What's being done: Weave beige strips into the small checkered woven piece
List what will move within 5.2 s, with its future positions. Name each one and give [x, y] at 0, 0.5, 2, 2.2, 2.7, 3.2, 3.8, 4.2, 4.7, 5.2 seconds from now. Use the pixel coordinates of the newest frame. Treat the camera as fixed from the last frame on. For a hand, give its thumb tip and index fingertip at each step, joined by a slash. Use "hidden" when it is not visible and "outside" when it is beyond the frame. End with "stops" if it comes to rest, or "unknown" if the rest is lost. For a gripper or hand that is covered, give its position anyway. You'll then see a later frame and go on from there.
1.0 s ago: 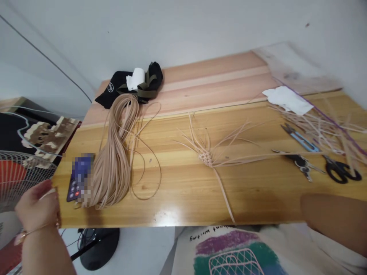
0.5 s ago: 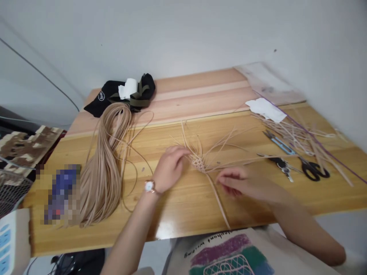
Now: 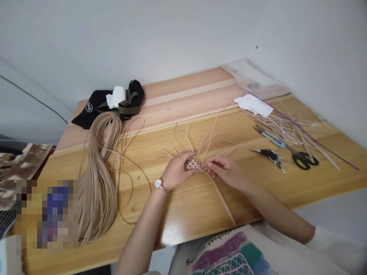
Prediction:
small beige checkered woven piece with loose strip ends: [194, 164] [188, 159] [186, 159] [187, 159] [184, 158] [183, 160] [186, 155] [184, 153] [187, 153] [185, 156]
left hand: [196, 171]/[196, 156] [194, 166]/[183, 161] [189, 167]/[178, 159] [187, 165]/[181, 158] [181, 160]/[178, 155] [176, 157]/[178, 154] [180, 161]/[176, 155] [177, 157]/[175, 153] [182, 162]/[178, 154] [174, 157]/[174, 154]
right hand: [205, 164]/[204, 168] [199, 148]/[198, 151] [190, 151]/[189, 145] [190, 152]/[189, 146] [199, 149]/[196, 145] [194, 157]/[189, 158] [195, 155]/[195, 155] [194, 158]/[194, 155] [195, 160]/[194, 158] [192, 162]/[193, 164]

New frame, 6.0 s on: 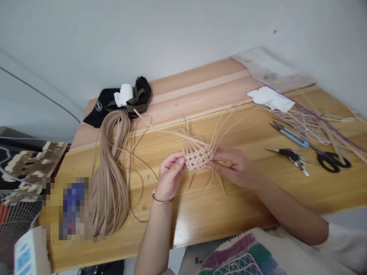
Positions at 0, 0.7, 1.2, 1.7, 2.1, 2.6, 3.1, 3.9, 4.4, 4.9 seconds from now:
small beige checkered woven piece with loose strip ends: [199, 158] [209, 165] [212, 183] [211, 178] [210, 187] [195, 178] [190, 176] [188, 173] [184, 172] [186, 171]
left hand: [185, 160]/[185, 155] [201, 162]/[203, 160] [215, 197]/[212, 177] [209, 176]/[207, 171] [208, 186]/[208, 182] [193, 176]/[195, 175] [186, 175]/[187, 174] [187, 171]/[188, 172] [187, 171]/[189, 165] [188, 172]/[190, 168]
right hand: [209, 163]/[205, 166] [202, 144]/[193, 148] [212, 151]/[209, 158] [212, 153]/[210, 156] [209, 148]/[208, 148] [199, 134]/[197, 137] [186, 152]/[185, 154] [195, 123]/[201, 123] [201, 133]/[197, 131] [205, 124]/[211, 127]

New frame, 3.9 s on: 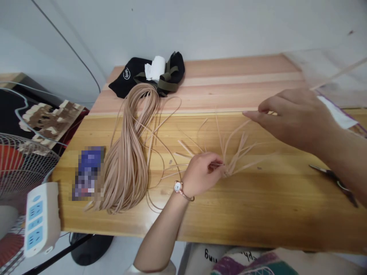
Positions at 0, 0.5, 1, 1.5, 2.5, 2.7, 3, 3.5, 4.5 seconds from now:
small beige checkered woven piece with loose strip ends: [225, 170] [224, 168] [223, 167] [220, 163] [225, 167] [224, 167] [223, 167] [224, 168] [227, 160]
left hand: [224, 167]/[224, 169] [222, 167]/[224, 161] [224, 168]/[226, 165] [219, 162]/[224, 157] [223, 163]/[224, 164] [222, 163]/[225, 163] stops
right hand: [252, 116]/[252, 118] [277, 128]/[259, 125] [274, 119]/[274, 125] [299, 160]/[282, 166] [258, 134]/[250, 132] [247, 142]/[244, 138] [234, 152]/[232, 153] [246, 142]/[242, 142] [229, 153]/[230, 157]

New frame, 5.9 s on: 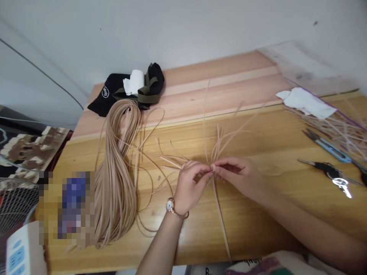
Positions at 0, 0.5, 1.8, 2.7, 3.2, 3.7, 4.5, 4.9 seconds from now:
left hand: [212, 173]/[212, 174] [210, 171]/[209, 172] [208, 170]/[208, 169] [206, 169]/[209, 168] [211, 173]/[215, 175] [215, 177]/[214, 176] [209, 170]/[212, 166] [205, 170]/[210, 167]
right hand: [214, 167]/[211, 167] [207, 166]/[207, 162] [210, 171]/[212, 175] [210, 165]/[208, 165] [201, 161]/[207, 163] [204, 163]/[210, 155] [239, 177]/[226, 178] [203, 189]/[204, 183]

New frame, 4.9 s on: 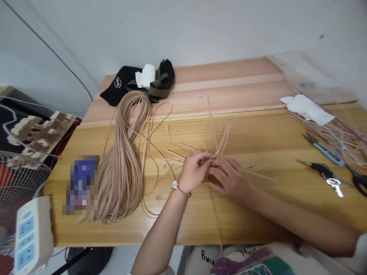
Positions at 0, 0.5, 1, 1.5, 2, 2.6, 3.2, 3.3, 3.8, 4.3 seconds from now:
small beige checkered woven piece with loose strip ends: [211, 163] [212, 163] [213, 162] [213, 164] [213, 164] [217, 160] stops
left hand: [210, 161]/[215, 159] [213, 161]/[215, 160] [217, 164]/[216, 162] [214, 161]/[213, 161] [213, 160]/[213, 161] [216, 161]/[216, 162] stops
right hand: [207, 177]/[209, 172] [210, 174]/[208, 171] [217, 160]/[214, 161] [221, 169]/[218, 173] [224, 177]/[214, 175] [219, 161]/[220, 155] [216, 164]/[220, 161] [217, 163]/[219, 162] [225, 153]/[211, 151] [234, 145]/[227, 152]

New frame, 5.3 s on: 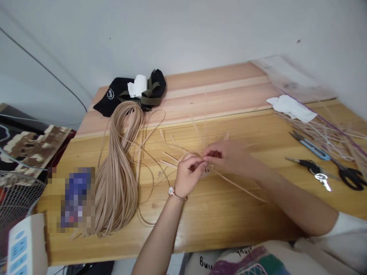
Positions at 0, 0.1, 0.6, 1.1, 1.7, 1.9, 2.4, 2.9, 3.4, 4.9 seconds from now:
small beige checkered woven piece with loose strip ends: [206, 167] [206, 168] [205, 172] [205, 173] [204, 174] [204, 174] [203, 175] [203, 175] [204, 175] [206, 179]
left hand: [207, 163]/[207, 164] [206, 163]/[206, 163] [205, 161]/[203, 164] [204, 161]/[202, 165] [204, 163]/[200, 164] [202, 162]/[202, 163] [204, 163]/[203, 163] [204, 162]/[203, 166] [204, 162]/[204, 168] [210, 173]/[208, 173]
right hand: [205, 158]/[205, 161] [205, 158]/[204, 161] [201, 156]/[201, 159] [213, 164]/[213, 164] [212, 164]/[209, 166] [211, 162]/[207, 166] [211, 163]/[205, 165] [212, 163]/[207, 166] [216, 166]/[207, 167] [218, 170]/[207, 176]

